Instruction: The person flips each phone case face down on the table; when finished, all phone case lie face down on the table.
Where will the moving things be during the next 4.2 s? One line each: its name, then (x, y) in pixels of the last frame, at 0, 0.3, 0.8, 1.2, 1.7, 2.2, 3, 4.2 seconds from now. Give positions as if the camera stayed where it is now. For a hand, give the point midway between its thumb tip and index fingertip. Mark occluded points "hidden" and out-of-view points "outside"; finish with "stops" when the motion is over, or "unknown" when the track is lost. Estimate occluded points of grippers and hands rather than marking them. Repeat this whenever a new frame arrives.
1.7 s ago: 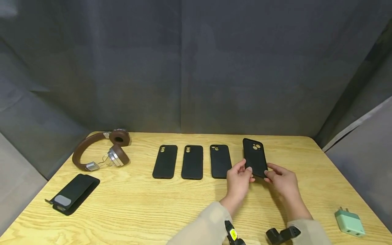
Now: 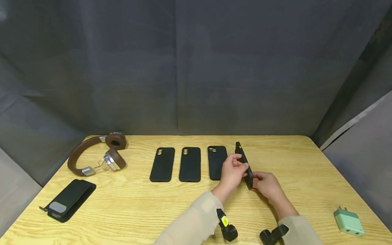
black phone case: (244, 164) (245, 165) (246, 165) (246, 165) (245, 165) (248, 163) (253, 160) (250, 165)
left hand: (250, 159) (252, 160) (253, 160) (253, 160) (253, 160) (248, 166) (251, 171) (249, 172)
right hand: (254, 178) (255, 179) (258, 173) (259, 169) (255, 170) (259, 168) (264, 165) (269, 173)

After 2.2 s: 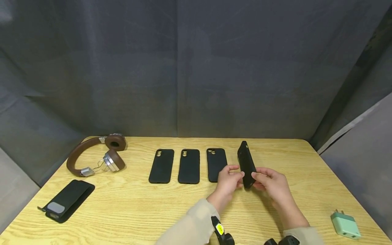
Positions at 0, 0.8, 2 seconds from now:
right hand: (257, 170) (263, 167) (267, 175)

